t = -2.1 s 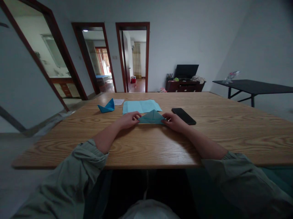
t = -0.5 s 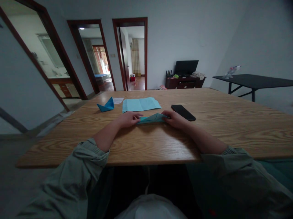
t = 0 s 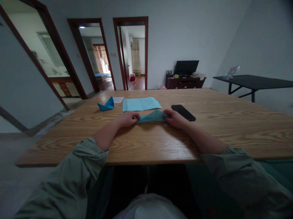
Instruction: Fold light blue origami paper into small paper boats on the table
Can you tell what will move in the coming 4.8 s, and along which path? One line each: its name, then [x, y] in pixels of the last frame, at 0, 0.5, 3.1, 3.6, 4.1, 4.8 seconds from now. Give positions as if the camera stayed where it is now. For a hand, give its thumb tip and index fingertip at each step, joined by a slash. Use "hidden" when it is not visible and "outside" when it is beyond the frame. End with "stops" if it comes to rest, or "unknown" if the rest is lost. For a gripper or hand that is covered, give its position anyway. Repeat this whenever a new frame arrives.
light blue folded origami paper: [153, 116] [152, 117] [146, 111] [153, 108] [147, 108] [147, 109]
left hand: [138, 120]/[139, 121] [139, 121]/[139, 121] [140, 109]/[145, 107] [154, 109]/[152, 101] [150, 111]/[147, 100] [145, 109]/[143, 102]
right hand: [163, 118]/[162, 117] [163, 119]/[163, 118] [148, 117]/[148, 101] unknown

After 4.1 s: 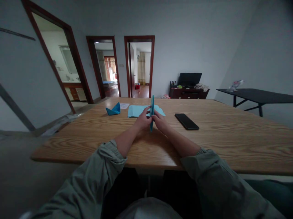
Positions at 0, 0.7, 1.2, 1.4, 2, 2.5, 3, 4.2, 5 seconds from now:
light blue folded origami paper: [152, 114] [152, 115] [153, 117] [152, 117] [152, 118] [150, 118] [150, 118] [149, 124] [150, 124]
left hand: [154, 117]/[152, 107] [150, 115]/[149, 108] [147, 114]/[148, 110] [144, 112]/[147, 109] [143, 112]/[149, 110] [149, 119]/[147, 112] [149, 119]/[148, 114] [149, 124]/[148, 120] [149, 126]/[148, 122]
right hand: [152, 116]/[148, 110] [153, 116]/[153, 116] [157, 116]/[156, 117] [160, 115]/[157, 113] [161, 117]/[155, 113] [159, 115]/[155, 109] [155, 118]/[156, 119] [180, 122]/[190, 116] [189, 123]/[190, 121]

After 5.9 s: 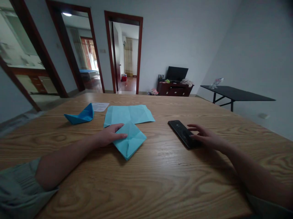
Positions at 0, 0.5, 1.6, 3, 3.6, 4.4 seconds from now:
light blue folded origami paper: [129, 139] [130, 143] [134, 151] [135, 150] [134, 149] [136, 148]
black smartphone: [184, 134] [184, 137] [189, 141] [193, 147] stops
left hand: [127, 136]/[129, 133] [127, 136]/[127, 125] [131, 160]/[135, 146] [125, 153]/[123, 149] [125, 149]/[123, 147] [132, 150]/[135, 141]
right hand: [191, 135]/[187, 126] [176, 133]/[183, 121] [176, 132]/[189, 124] [141, 146]/[147, 150] [142, 145]/[147, 148] [144, 144]/[139, 140]

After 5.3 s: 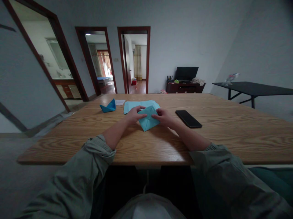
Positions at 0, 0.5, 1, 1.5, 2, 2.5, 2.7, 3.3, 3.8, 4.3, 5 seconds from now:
light blue folded origami paper: [148, 118] [150, 110] [148, 117] stops
left hand: [148, 115]/[146, 109] [149, 111]/[151, 109] [147, 125]/[150, 119] [144, 121]/[143, 122] [144, 118]/[140, 123] [146, 121]/[142, 124] [146, 122]/[143, 125] [146, 121]/[141, 124] [145, 119]/[140, 123] [147, 120]/[145, 117] [147, 121]/[147, 120]
right hand: [152, 116]/[153, 115] [153, 109]/[159, 102] [154, 122]/[152, 121] [153, 121]/[154, 122] [154, 116]/[157, 123] [152, 123]/[152, 124] [151, 122]/[151, 125] [152, 118]/[155, 125] [154, 117]/[158, 123] [154, 119]/[156, 119] [152, 120]/[153, 119]

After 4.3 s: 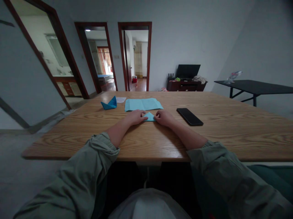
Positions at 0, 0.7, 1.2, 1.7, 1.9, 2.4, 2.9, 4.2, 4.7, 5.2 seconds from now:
light blue folded origami paper: [149, 117] [150, 115] [150, 113] [149, 115] [148, 114] [147, 115] [144, 111] [150, 112] stops
left hand: [148, 118]/[146, 115] [147, 119]/[147, 118] [147, 118]/[148, 109] [150, 117]/[147, 118] [149, 117]/[146, 117] [148, 117]/[148, 115] [144, 105]/[146, 109] [153, 113]/[153, 108] [152, 112]/[151, 108] [150, 113]/[149, 110]
right hand: [154, 117]/[157, 117] [153, 118]/[153, 117] [153, 117]/[152, 108] [151, 119]/[153, 121] [151, 118]/[154, 121] [152, 116]/[153, 118] [148, 118]/[147, 107] [150, 116]/[148, 112] [150, 116]/[147, 112] [150, 115]/[150, 114]

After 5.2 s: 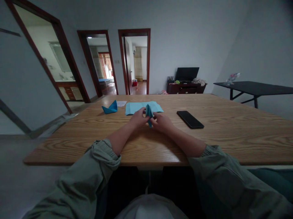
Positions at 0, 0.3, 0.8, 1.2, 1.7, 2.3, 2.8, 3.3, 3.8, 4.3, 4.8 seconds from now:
left hand: [151, 116]/[150, 113] [150, 116]/[150, 115] [150, 115]/[150, 111] [150, 113]/[152, 109] [149, 113]/[151, 108] [148, 121]/[153, 109] [153, 119]/[153, 117] [153, 118]/[150, 116] [153, 121]/[152, 116] [152, 122]/[151, 118] [152, 123]/[151, 122]
right hand: [151, 118]/[151, 117] [154, 117]/[154, 113] [156, 117]/[151, 113] [157, 117]/[152, 109] [156, 115]/[152, 107] [155, 114]/[152, 112] [153, 116]/[153, 108] [152, 117]/[153, 118] [152, 117]/[154, 120] [152, 122]/[151, 121] [152, 122]/[151, 123]

